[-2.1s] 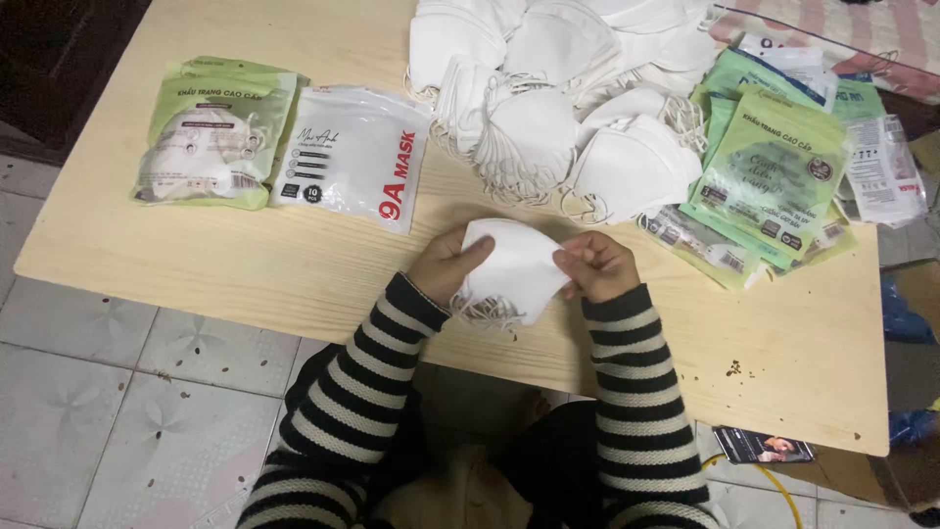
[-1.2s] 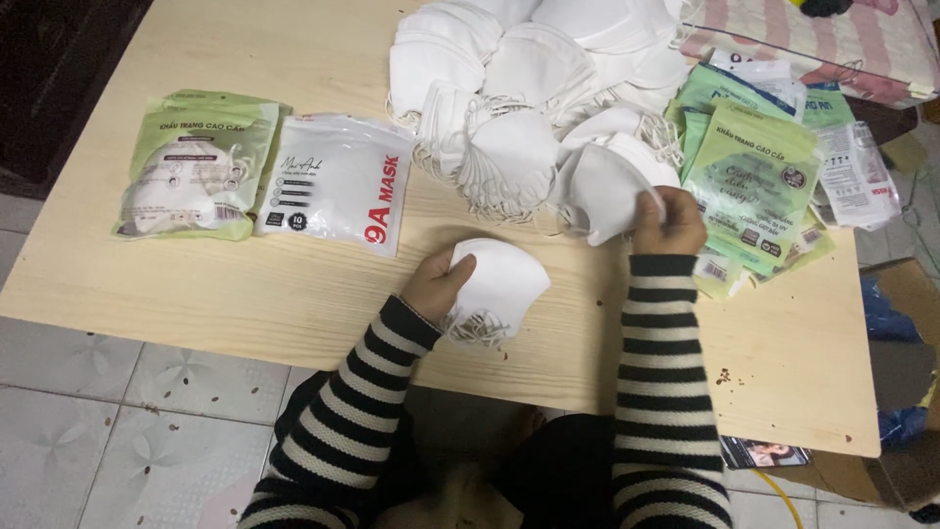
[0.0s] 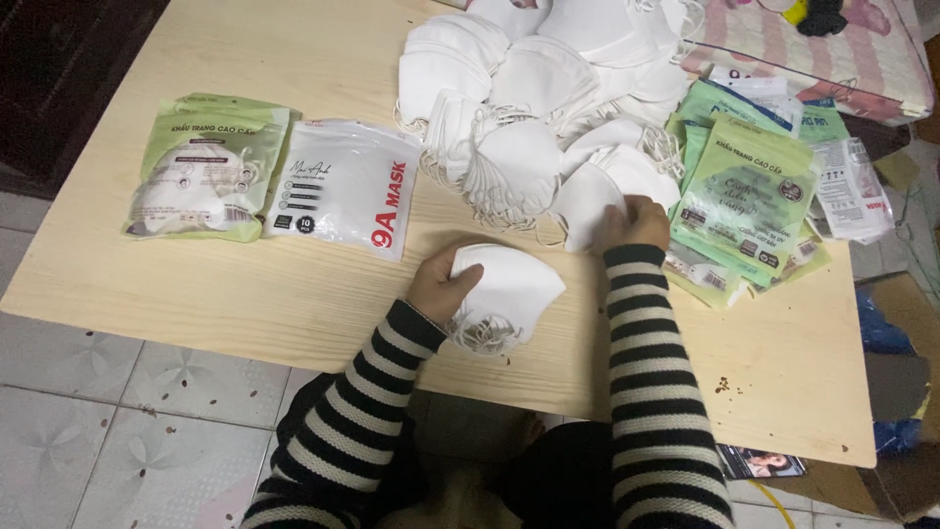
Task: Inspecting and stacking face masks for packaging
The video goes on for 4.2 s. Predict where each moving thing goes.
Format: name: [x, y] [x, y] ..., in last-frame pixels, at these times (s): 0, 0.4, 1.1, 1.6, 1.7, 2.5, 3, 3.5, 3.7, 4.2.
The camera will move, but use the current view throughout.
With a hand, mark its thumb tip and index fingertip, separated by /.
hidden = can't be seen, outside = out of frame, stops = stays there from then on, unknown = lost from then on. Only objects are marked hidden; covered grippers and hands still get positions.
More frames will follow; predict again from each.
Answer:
white folded face mask: [590, 204] [583, 242] [519, 291] [514, 290] [513, 286] hidden hidden hidden hidden hidden
white folded face mask: hidden hidden [617, 198] [621, 218] [622, 227] [507, 284] [511, 292] [506, 292] [505, 293] hidden
white folded face mask: hidden hidden hidden hidden hidden [620, 191] [620, 185] [626, 191] [614, 212] [519, 289]
left hand: [480, 264]/[483, 236] [480, 264]/[491, 250] [481, 271]/[485, 266] [475, 272]/[481, 268] [474, 270]/[480, 266] [493, 265]/[486, 261] [481, 270]/[473, 259] [476, 274]/[495, 269] [476, 274]/[493, 270] [473, 235]/[489, 254]
right hand: [616, 207]/[628, 200] [616, 228]/[626, 227] [623, 212]/[650, 194] [623, 209]/[654, 202] [621, 226]/[649, 211] [502, 286]/[522, 248] [623, 219]/[667, 187] [659, 208]/[663, 207] [649, 211]/[665, 206] [553, 270]/[562, 258]

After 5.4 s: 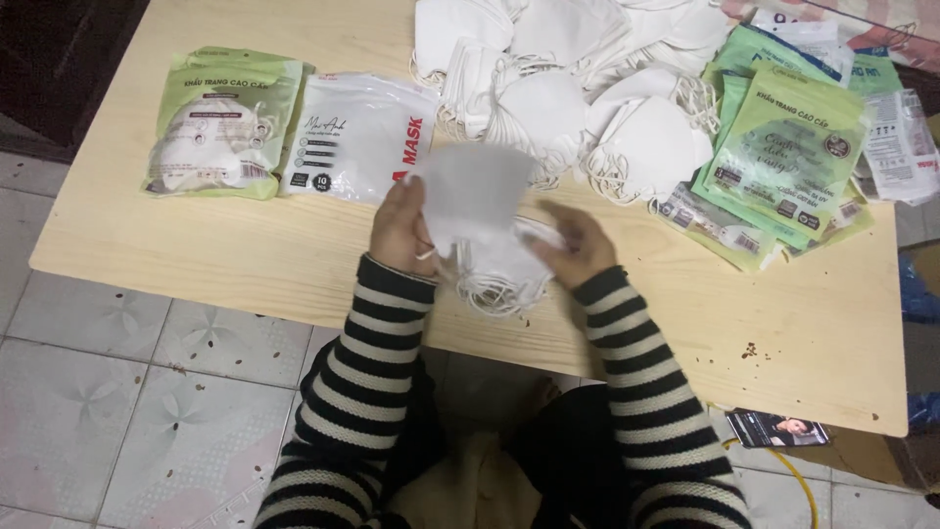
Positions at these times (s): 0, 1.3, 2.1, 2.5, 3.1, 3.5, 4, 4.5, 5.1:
stack of white face masks: [504, 267] [599, 192] [616, 165] stops
white folded face mask: [473, 198] [505, 231] [494, 250] [502, 252] [500, 247] [484, 242] hidden hidden hidden
white folded face mask: hidden [598, 192] [521, 251] [517, 248] [512, 242] hidden hidden hidden hidden
white folded face mask: hidden hidden [613, 184] [613, 184] [589, 200] [527, 247] [513, 245] [512, 245] [505, 239]
white folded face mask: hidden hidden hidden hidden hidden [623, 177] [623, 177] [609, 184] [594, 206]
left hand: [404, 200]/[414, 194] [473, 204]/[485, 199] [486, 208]/[505, 203] [487, 216]/[502, 202] [481, 208]/[494, 195] [474, 207]/[487, 194] [484, 208]/[496, 193] [484, 212]/[495, 195] [479, 210]/[488, 194]
right hand: [518, 243]/[543, 202] [617, 190]/[622, 189] [533, 231]/[542, 224] [602, 197]/[620, 172] [607, 191]/[619, 187] [544, 227]/[550, 221] [553, 209]/[559, 198] [605, 209]/[646, 175] [610, 205]/[627, 199]

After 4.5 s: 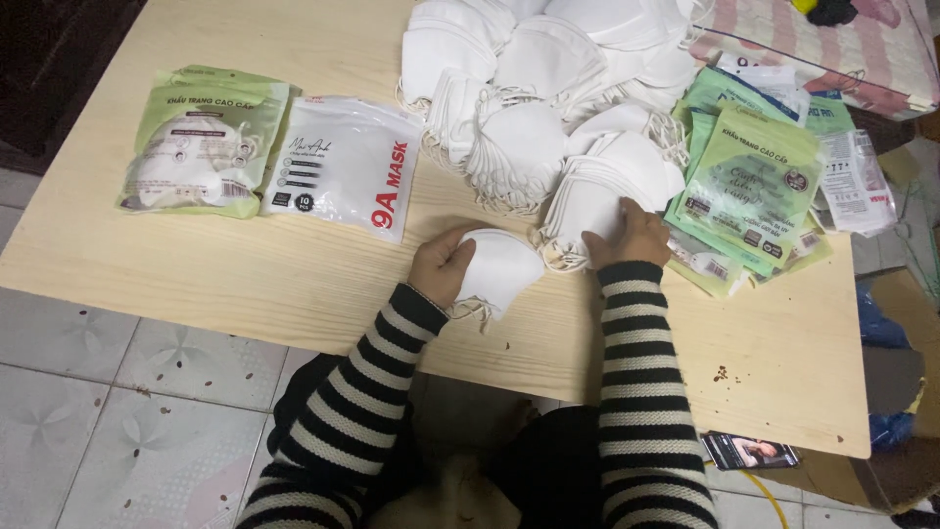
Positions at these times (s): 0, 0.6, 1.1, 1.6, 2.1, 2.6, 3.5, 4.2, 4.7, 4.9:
white folded face mask: [590, 213] [577, 234] [492, 267] [500, 265] [500, 264] hidden hidden hidden hidden hidden
white folded face mask: hidden hidden [592, 212] [592, 212] [581, 224] [579, 251] [504, 273] [512, 275] [526, 285] [520, 269]
left hand: [472, 237]/[483, 221] [467, 235]/[475, 219] [468, 228]/[476, 218] [474, 240]/[478, 220] [474, 239]/[480, 220] [463, 234]/[466, 217] [482, 241]/[484, 226] [491, 246]/[486, 218] [481, 262]/[503, 253] [486, 241]/[494, 234]
right hand: [586, 236]/[625, 204] [592, 233]/[608, 228] [504, 268]/[517, 255] [591, 228]/[623, 195] [613, 219]/[618, 217] [618, 231]/[630, 221] [536, 248]/[542, 244] [533, 248]/[532, 236] [584, 234]/[618, 205] [624, 207]/[620, 202]

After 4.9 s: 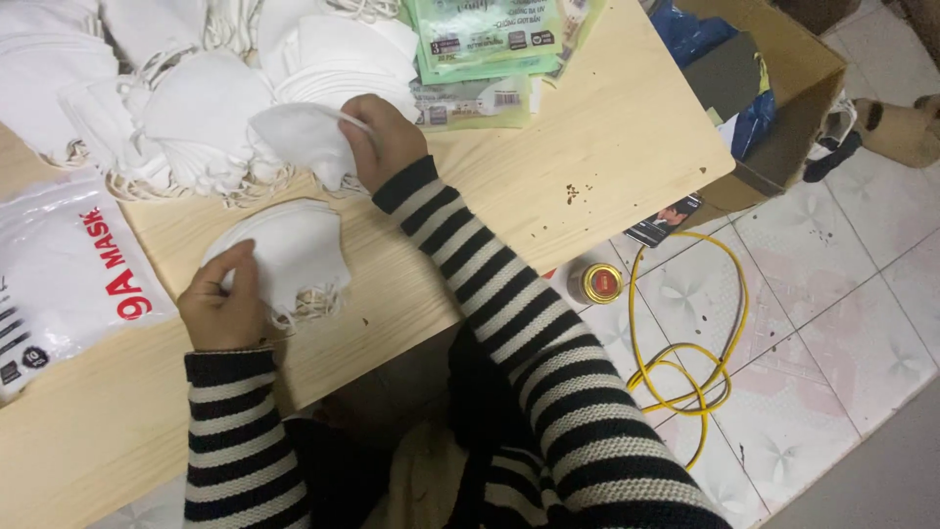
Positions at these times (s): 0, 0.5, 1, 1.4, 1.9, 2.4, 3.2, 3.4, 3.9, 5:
stack of white face masks: [288, 263] [297, 269] [322, 266] [292, 272] [295, 281] [276, 280] [300, 270] [297, 271] [298, 272] [292, 278]
white folded face mask: [305, 140] [296, 256] [318, 255] [281, 265] hidden hidden hidden hidden hidden hidden
white folded face mask: hidden [347, 134] [340, 139] [331, 155] [290, 224] [274, 261] [286, 264] [281, 266] [278, 269] hidden
white folded face mask: hidden hidden hidden hidden hidden [328, 130] [343, 148] [336, 149] [325, 172] [284, 221]
left hand: [245, 254]/[247, 242] [240, 252]/[256, 255] [270, 248]/[273, 244] [227, 255]/[229, 235] [220, 253]/[237, 240] [207, 254]/[233, 253] [238, 250]/[258, 246] [234, 253]/[258, 248] [235, 251]/[251, 240] [228, 252]/[248, 236]
right hand: [344, 116]/[341, 112] [302, 220]/[302, 203] [372, 150]/[387, 77] [377, 119]/[372, 115] [331, 168]/[327, 163] [311, 192]/[317, 189] [388, 129]/[395, 122] [382, 116]/[388, 112] [364, 126]/[375, 110] [325, 176]/[323, 163]

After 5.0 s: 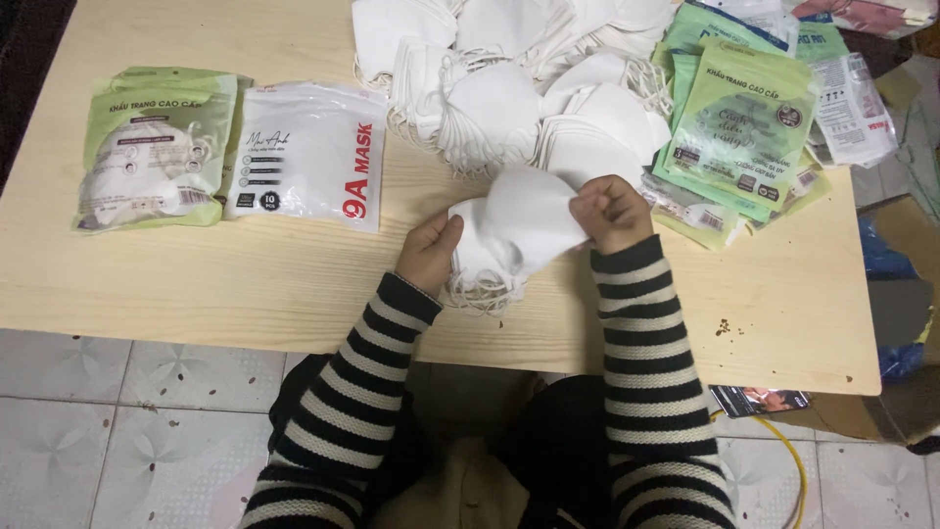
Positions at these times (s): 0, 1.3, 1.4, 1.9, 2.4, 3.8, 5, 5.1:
stack of white face masks: [485, 259] [495, 257] [495, 257] [490, 251] [497, 258] [499, 249] [494, 240] [494, 239]
white folded face mask: [532, 217] [502, 249] [501, 249] hidden hidden hidden hidden hidden
white folded face mask: [590, 159] [585, 177] [596, 170] [496, 239] [505, 249] hidden hidden hidden
white folded face mask: hidden hidden hidden [589, 165] [581, 165] [511, 231] stops
right hand: [573, 202]/[578, 192] [628, 180]/[630, 175] [638, 174]/[645, 175] [530, 220]/[535, 216] [583, 193]/[631, 151] [549, 211]/[559, 198] [588, 179]/[631, 146] [582, 176]/[634, 140]

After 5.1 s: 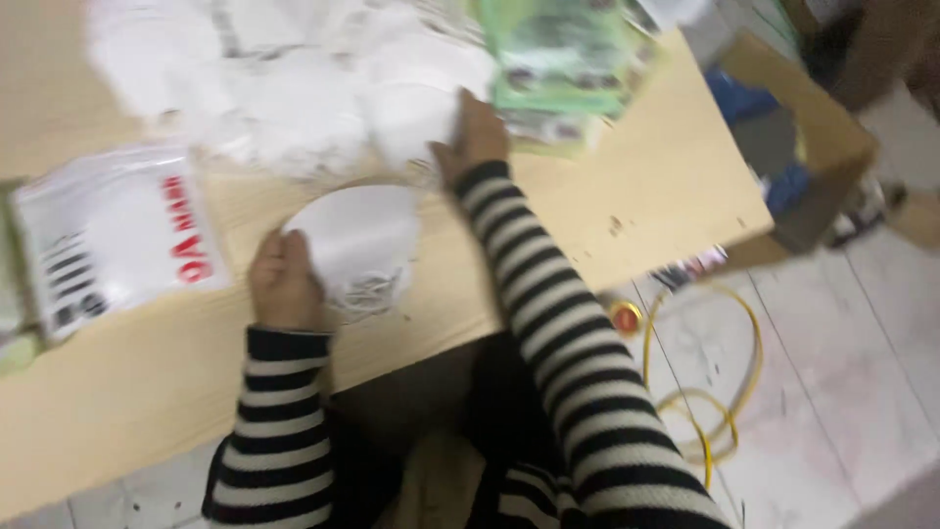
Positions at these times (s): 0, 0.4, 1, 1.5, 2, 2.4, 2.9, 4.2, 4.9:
stack of white face masks: [357, 247] [372, 252] [360, 258] [363, 247] [365, 251] [362, 251] [372, 257] stops
white folded face mask: [360, 237] [380, 243] hidden hidden hidden hidden hidden hidden hidden
white folded face mask: [416, 128] [421, 140] [379, 201] [369, 237] [371, 240] [366, 238] hidden hidden hidden
white folded face mask: hidden hidden hidden [406, 131] [406, 145] [410, 129] [386, 231] [375, 248] [375, 253]
left hand: [297, 231]/[304, 217] [325, 233]/[340, 225] [303, 237]/[313, 230] [318, 228]/[303, 203] [318, 236]/[301, 210] [316, 239]/[311, 225] [316, 233]/[315, 220] [328, 233]/[331, 225] [331, 240]/[336, 226]
right hand: [432, 144]/[465, 89] [459, 121]/[455, 120] [407, 148]/[408, 148] [414, 147]/[421, 118] [441, 138]/[445, 120] [449, 101]/[456, 94] [417, 186]/[414, 167] [421, 153]/[427, 139] [444, 132]/[448, 127]

